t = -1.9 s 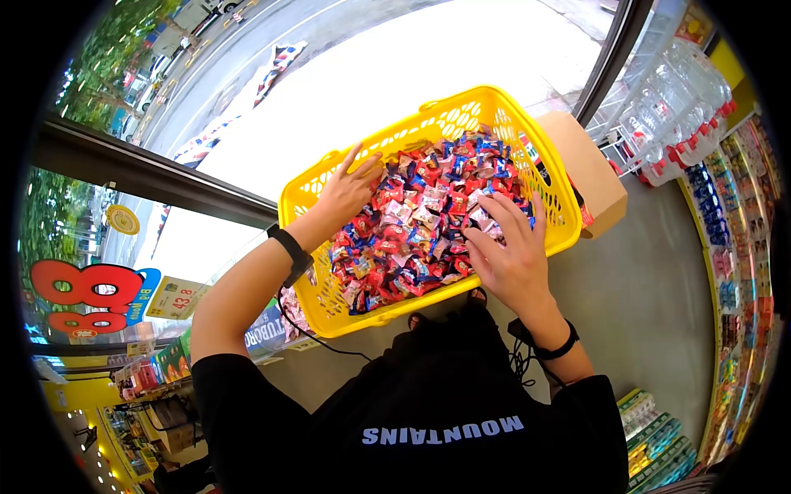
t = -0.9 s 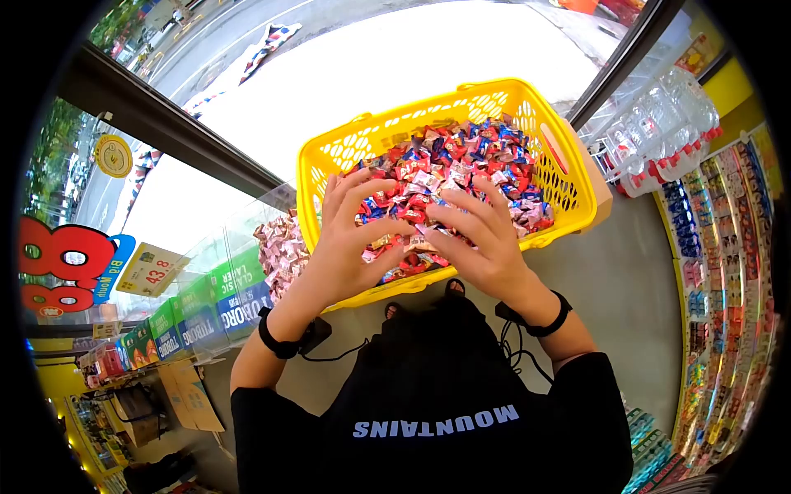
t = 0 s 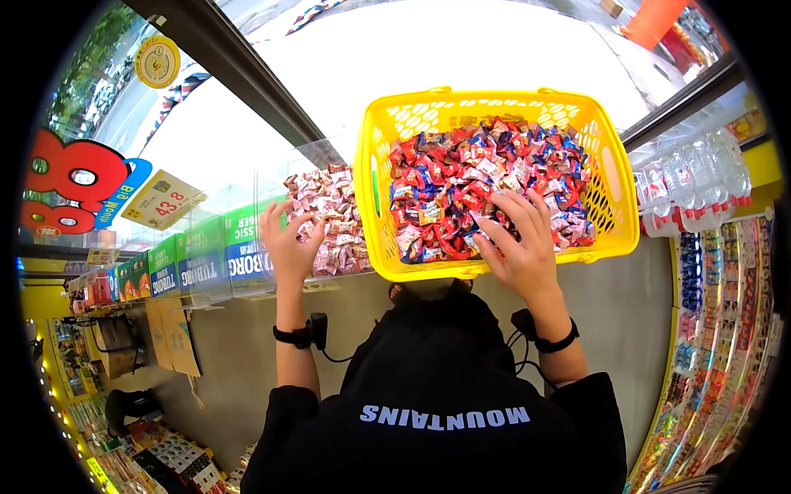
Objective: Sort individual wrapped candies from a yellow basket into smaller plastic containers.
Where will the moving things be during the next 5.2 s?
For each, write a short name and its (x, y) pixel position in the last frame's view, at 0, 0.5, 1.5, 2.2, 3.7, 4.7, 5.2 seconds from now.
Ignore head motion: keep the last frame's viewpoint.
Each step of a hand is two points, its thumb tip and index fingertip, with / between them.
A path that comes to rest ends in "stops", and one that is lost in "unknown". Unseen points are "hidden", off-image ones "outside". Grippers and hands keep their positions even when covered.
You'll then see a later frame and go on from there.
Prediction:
left hand: (318, 224)/(311, 218) (350, 225)/(333, 202) (343, 232)/(335, 219) (354, 245)/(360, 232) (334, 243)/(327, 241) (334, 239)/(330, 231) (323, 238)/(319, 226)
right hand: (482, 237)/(486, 223) (485, 234)/(488, 221) (558, 195)/(551, 182) (438, 269)/(441, 263) (492, 254)/(495, 242) (519, 199)/(526, 183) (519, 207)/(528, 196)

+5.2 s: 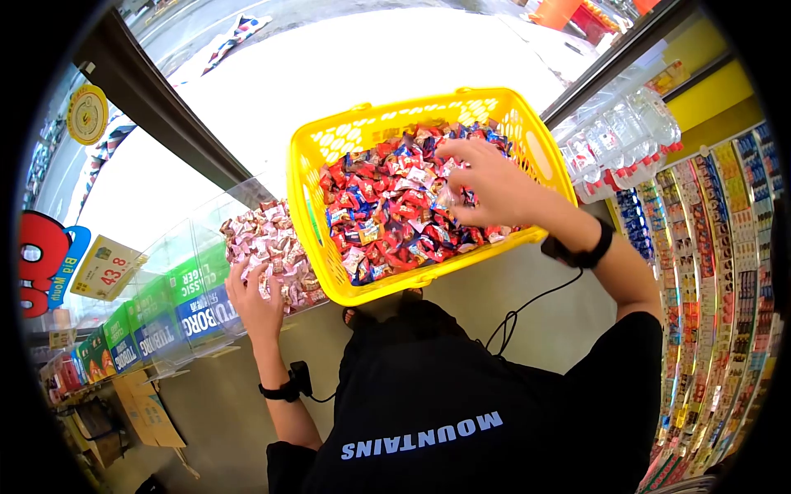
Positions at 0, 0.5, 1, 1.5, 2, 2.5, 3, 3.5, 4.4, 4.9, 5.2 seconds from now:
pink wrapped candy: (446, 198) (402, 291) (393, 287) (273, 272) hidden hidden hidden hidden hidden hidden hidden
pink wrapped candy: hidden hidden hidden hidden (416, 176) (416, 179) (378, 267) (380, 284) (253, 261) hidden hidden
left hand: (270, 278)/(263, 267) (400, 298)/(391, 285) (390, 295)/(386, 281) (280, 272)/(269, 266) (280, 276)/(265, 267) (278, 275)/(264, 267) (336, 276)/(319, 250) (379, 294)/(375, 284) (259, 264)/(246, 258) (245, 254)/(234, 234) (284, 219)/(288, 183)
right hand: (456, 206)/(463, 194) (410, 298)/(415, 280) (403, 293)/(404, 278) (434, 249)/(426, 230) (427, 191)/(424, 167) (428, 185)/(435, 176) (394, 263)/(397, 248) (396, 275)/(391, 268) (400, 267)/(389, 259) (453, 238)/(451, 229) (473, 225)/(474, 216)

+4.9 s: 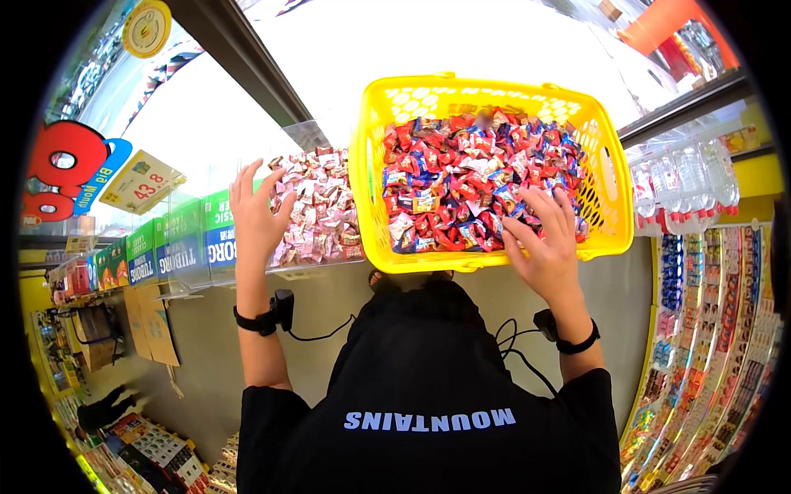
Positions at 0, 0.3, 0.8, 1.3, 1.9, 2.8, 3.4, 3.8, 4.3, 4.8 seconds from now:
pink wrapped candy: hidden hidden hidden (427, 199) (405, 225) (357, 282) (339, 243) hidden hidden hidden
left hand: (290, 194)/(283, 171) (343, 167)/(357, 131) (390, 234)/(406, 206) (395, 225)/(404, 201) (437, 287)/(434, 265) (355, 296)/(350, 277) (337, 255)/(330, 240) (340, 253)/(337, 229) (359, 236)/(379, 204) (605, 203)/(623, 187)
right hand: (510, 232)/(511, 222) (532, 224)/(536, 216) (536, 227)/(543, 220) (538, 227)/(545, 220) (457, 279)/(453, 262) (373, 282)/(371, 271) (470, 234)/(474, 223) (536, 239)/(543, 229) (602, 225)/(610, 217) (620, 222)/(626, 214)

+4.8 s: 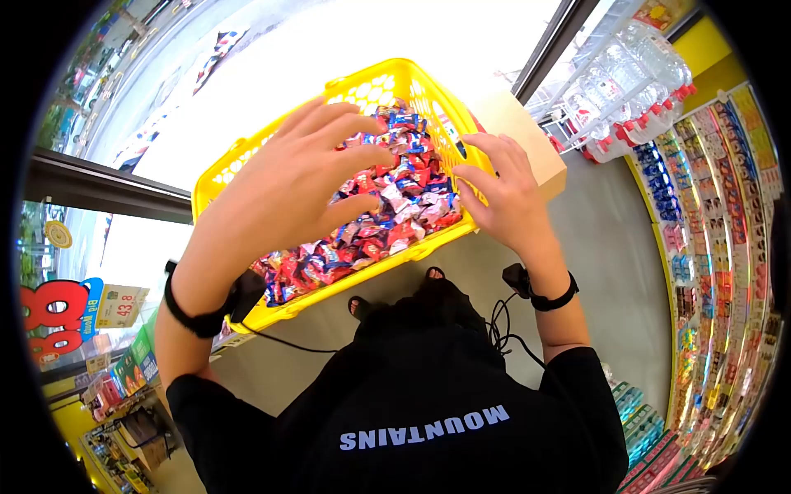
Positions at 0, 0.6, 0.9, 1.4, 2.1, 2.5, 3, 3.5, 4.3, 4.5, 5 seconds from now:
pink wrapped candy: hidden hidden hidden hidden hidden hidden hidden (391, 261) (246, 340) (228, 343) (243, 304)
left hand: (363, 198)/(381, 161) (408, 240)/(445, 222) (384, 234)/(408, 213) (317, 232)/(328, 197) (388, 224)/(393, 198) (399, 224)/(389, 209) (400, 206)/(402, 193) (391, 273)/(383, 258) (251, 347)/(235, 337) (232, 350)/(217, 343) (245, 311)/(236, 303)
right hand: (464, 186)/(462, 173) (466, 182)/(466, 170) (466, 182)/(467, 171) (464, 182)/(466, 173) (460, 181)/(462, 173) (461, 182)/(463, 174) (453, 191)/(461, 172) (400, 264)/(396, 243) (257, 331)/(249, 321) (239, 334)/(230, 327) (249, 284)/(235, 275)

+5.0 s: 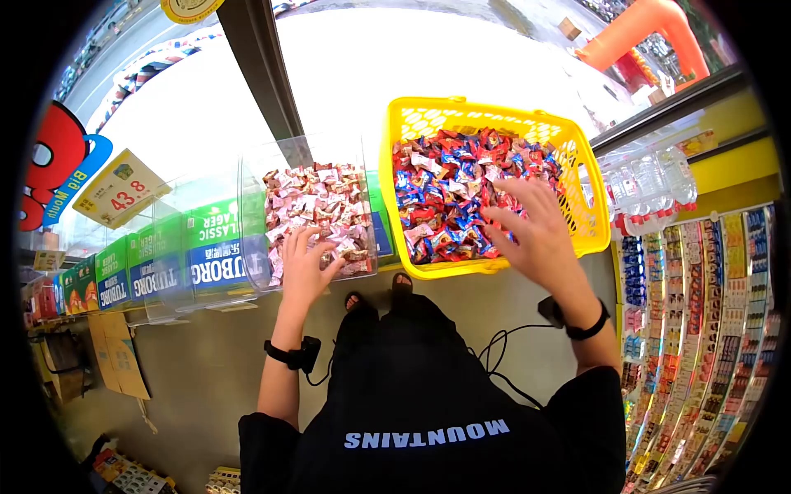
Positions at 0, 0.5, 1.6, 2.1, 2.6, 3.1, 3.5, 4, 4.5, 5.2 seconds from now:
pink wrapped candy: hidden (461, 183) (444, 273) (366, 227) hidden hidden hidden hidden hidden hidden
pink wrapped candy: hidden hidden hidden hidden (502, 173) (502, 173) (497, 171) (468, 262) (468, 230) (339, 241)
left hand: (338, 260)/(329, 248) (338, 253)/(327, 238) (428, 271)/(438, 254) (361, 237)/(356, 231) (334, 255)/(323, 252) (342, 251)/(335, 243) (351, 250)/(345, 244) (413, 277)/(406, 250) (435, 237)/(435, 229) (328, 254)/(324, 251)
right hand: (494, 227)/(492, 213) (476, 193)/(469, 178) (449, 280)/(460, 264) (476, 253)/(485, 246) (504, 196)/(515, 182) (499, 182)/(520, 177) (496, 181)/(508, 176) (461, 264)/(467, 249) (458, 237)/(460, 224) (512, 223)/(519, 213)

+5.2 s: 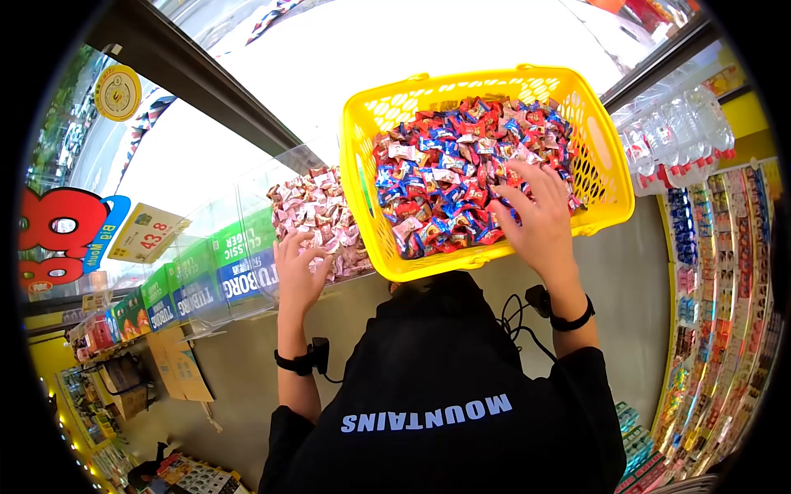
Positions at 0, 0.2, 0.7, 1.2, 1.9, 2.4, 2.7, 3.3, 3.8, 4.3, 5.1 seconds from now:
pink wrapped candy: hidden hidden (451, 175) (454, 175) (493, 226) (419, 252) (364, 252) hidden hidden hidden hidden
left hand: (327, 260)/(322, 258) (309, 238)/(303, 232) (445, 183)/(454, 159) (444, 180)/(441, 166) (487, 240)/(483, 217) (410, 262)/(406, 245) (355, 261)/(346, 250) (337, 254)/(330, 240) (372, 255)/(370, 221) (513, 233)/(507, 181) (513, 233)/(503, 180)
right hand: (498, 206)/(503, 194) (500, 199)/(504, 190) (543, 188)/(550, 178) (563, 191)/(570, 181) (508, 225)/(507, 208) (435, 251)/(430, 226) (424, 242)/(420, 225) (441, 235)/(441, 224) (477, 249)/(486, 229) (582, 233)/(591, 203) (517, 168)/(501, 143)

